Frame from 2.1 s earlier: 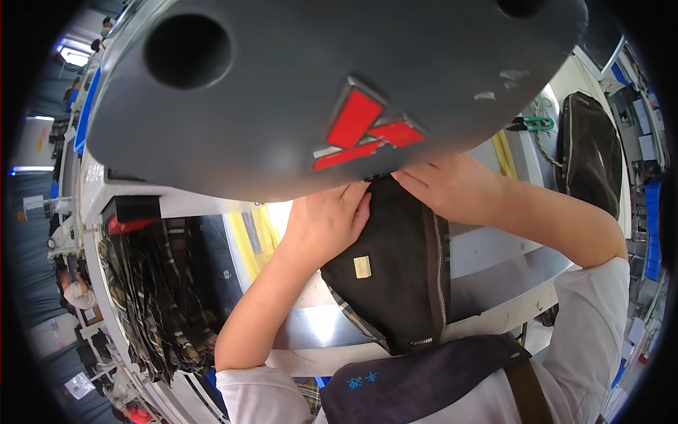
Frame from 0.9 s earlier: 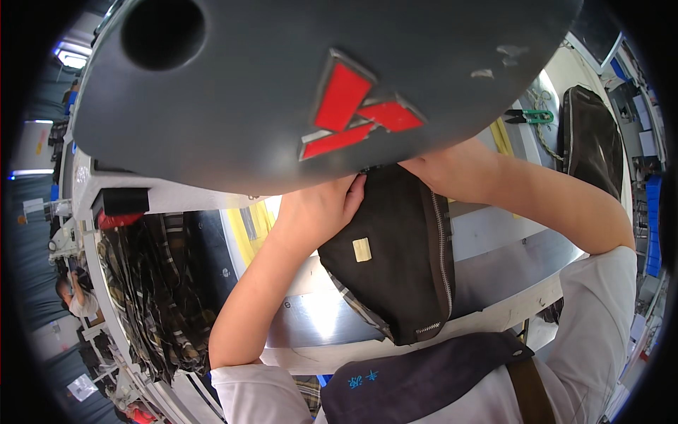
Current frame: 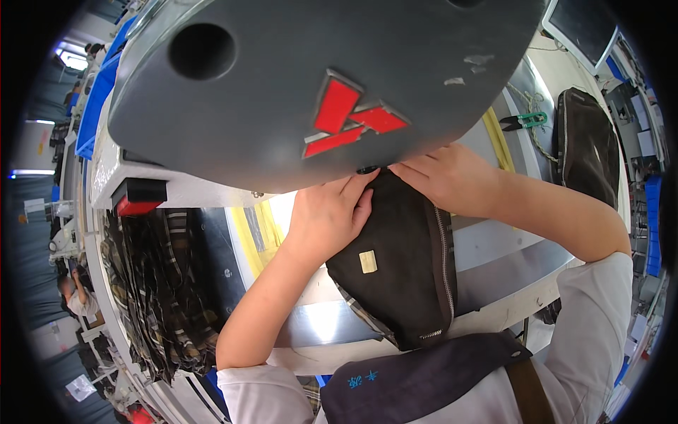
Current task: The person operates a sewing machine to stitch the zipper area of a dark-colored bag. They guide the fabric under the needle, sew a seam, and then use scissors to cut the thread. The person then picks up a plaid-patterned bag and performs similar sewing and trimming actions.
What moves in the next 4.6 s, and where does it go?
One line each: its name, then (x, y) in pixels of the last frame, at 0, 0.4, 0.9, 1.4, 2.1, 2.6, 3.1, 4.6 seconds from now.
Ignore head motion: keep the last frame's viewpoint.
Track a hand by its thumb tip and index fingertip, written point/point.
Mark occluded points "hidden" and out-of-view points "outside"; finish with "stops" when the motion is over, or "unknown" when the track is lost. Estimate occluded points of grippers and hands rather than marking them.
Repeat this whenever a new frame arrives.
zippered pouch, dark brown and plaid: (398, 259) (399, 259) (399, 259) (398, 258) (397, 258) (390, 257) (402, 303) (388, 298)
green-handled thread snips: (525, 121) (525, 121) (525, 121) (525, 121) (525, 121) (525, 121) (525, 121) (424, 237)
left hand: (363, 191)/(373, 170) (363, 190)/(378, 166) (363, 192)/(376, 172) (363, 194)/(374, 173) (362, 192)/(373, 173) (369, 183)/(353, 175) (387, 279)/(385, 271) (352, 256)/(358, 238)
right hand: (418, 181)/(398, 162) (417, 182)/(399, 163) (416, 181)/(400, 162) (417, 182)/(399, 161) (418, 184)/(398, 162) (415, 181)/(407, 169) (500, 158)/(491, 137) (404, 252)/(397, 238)

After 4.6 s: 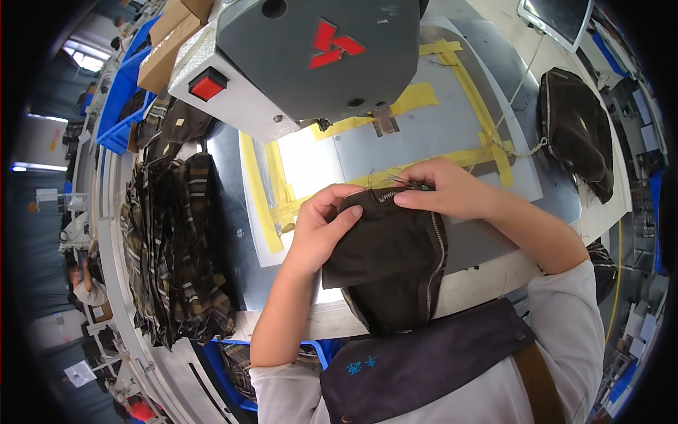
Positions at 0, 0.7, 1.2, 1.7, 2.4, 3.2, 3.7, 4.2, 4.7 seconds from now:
zippered pouch, dark brown and plaid: (388, 254) (276, 219) stops
green-handled thread snips: (415, 185) (435, 164) (431, 170) (421, 169) (419, 170) (413, 177) (451, 133) (457, 123) (464, 125)
metal bobbin case: hidden hidden hidden hidden hidden hidden (398, 220) (393, 202) (383, 243)
empty yellowish bobbin: hidden hidden hidden hidden hidden hidden hidden (422, 177) (446, 126)
left hand: (353, 208)/(358, 192) (364, 337)/(359, 341) (362, 264)/(360, 262) (357, 266)/(355, 262) (353, 267)/(352, 262) (343, 329)/(344, 320) (400, 232)/(402, 216) (388, 217)/(388, 193) (379, 254)/(381, 233)
right hand: (399, 201)/(394, 195) (416, 165)/(415, 176) (411, 168)/(411, 176) (406, 169)/(408, 174) (403, 174)/(408, 173) (399, 187)/(404, 183) (427, 136)/(419, 147) (434, 130)/(426, 140) (434, 144)/(428, 128)

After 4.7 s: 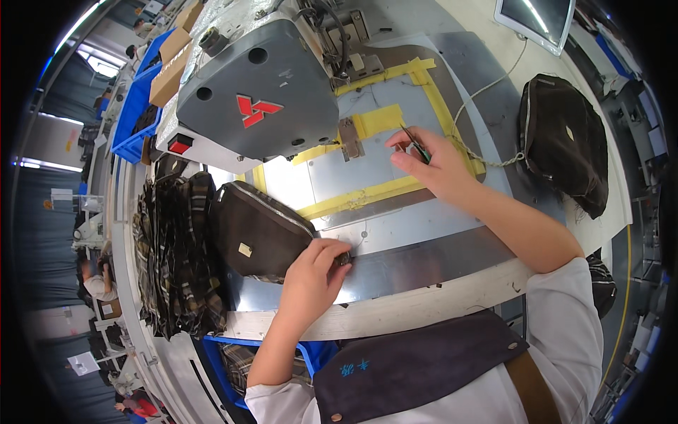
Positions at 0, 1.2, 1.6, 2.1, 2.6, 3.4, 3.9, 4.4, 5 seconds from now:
zippered pouch, dark brown and plaid: (260, 231) (260, 231) (270, 239) (245, 259) (286, 293) (347, 286) (349, 276) (229, 250) (295, 231)
green-handled thread snips: (417, 147) (403, 221) (398, 235) (364, 229) (354, 214) (400, 233) (389, 214) (379, 252) hidden
metal bobbin case: (342, 258) (334, 226) (353, 183) stops
empty yellowish bobbin: (400, 149) (381, 181) stops
left hand: (345, 267)/(346, 248) (336, 235)/(333, 213) (264, 190)/(244, 203) (235, 255)/(233, 241) (234, 314)/(244, 277) (338, 258)/(334, 243) (332, 231)/(331, 223) (141, 285)/(146, 267) (303, 293)/(305, 283)
right hand: (392, 167)/(389, 151) (377, 239)/(386, 240) (382, 258)/(376, 250) (378, 229)/(358, 217) (369, 221)/(345, 200) (372, 257)/(371, 243) (368, 241)/(364, 224) (352, 270)/(345, 266) (315, 303)/(311, 270)

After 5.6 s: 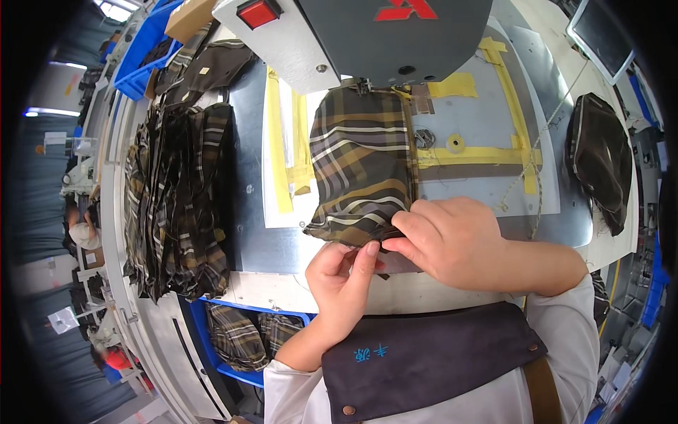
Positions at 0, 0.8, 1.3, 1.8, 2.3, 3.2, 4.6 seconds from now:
zippered pouch, dark brown and plaid: (362, 167) (365, 162) (366, 160) (366, 162) (366, 163) (367, 161) (387, 239)
left hand: (373, 247)/(373, 248) (375, 233)/(375, 236) (371, 233)/(371, 229) (371, 236)/(370, 229) (374, 237)/(371, 229) (378, 235)/(374, 235) (373, 199)/(375, 183)
right hand: (396, 250)/(403, 225) (392, 239)/(403, 221) (399, 234)/(410, 214) (402, 236)/(412, 214) (401, 233)/(414, 215) (401, 242)/(410, 218) (426, 205)/(404, 212)

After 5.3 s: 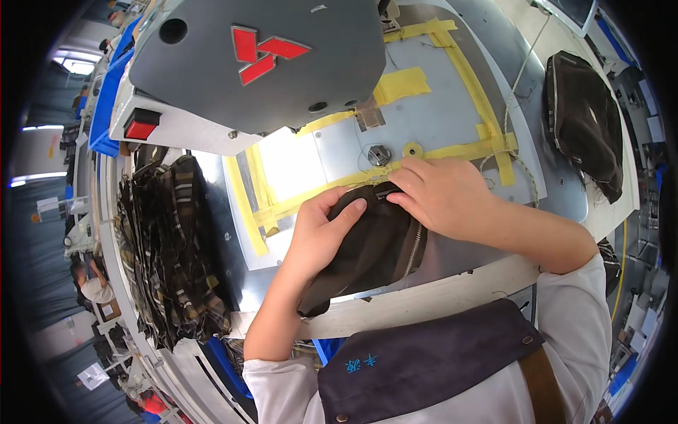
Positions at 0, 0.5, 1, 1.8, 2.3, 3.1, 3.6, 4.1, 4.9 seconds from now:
green-handled thread snips: (388, 191) (386, 192) (391, 192) (400, 192) (421, 162) hidden hidden hidden hidden
right hand: (394, 203)/(403, 183) (394, 203)/(404, 187) (394, 213)/(397, 192) (383, 211)/(390, 184) (388, 181)/(390, 179) (395, 219)/(383, 205) (385, 219)/(395, 187) (384, 208)/(397, 187) (387, 209)/(394, 191)

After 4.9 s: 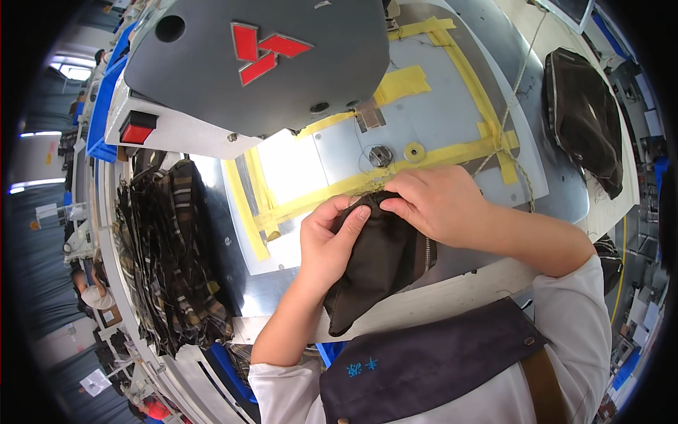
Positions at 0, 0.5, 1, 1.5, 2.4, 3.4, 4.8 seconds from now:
zippered pouch, dark brown and plaid: (381, 257) (386, 260) (387, 263) (380, 278) (213, 268) stops
green-handled thread snips: hidden hidden (400, 209) (432, 142) (421, 161) (552, 36) (443, 230)
left hand: (364, 210)/(365, 204) (373, 218)/(370, 215) (369, 215)/(376, 207) (364, 244)/(362, 234) outside unknown
right hand: (390, 210)/(396, 192) (389, 218)/(400, 203) (388, 221)/(384, 192) (430, 144)/(426, 131) (409, 175)/(406, 145) (562, 48)/(564, 45) (431, 249)/(435, 238)

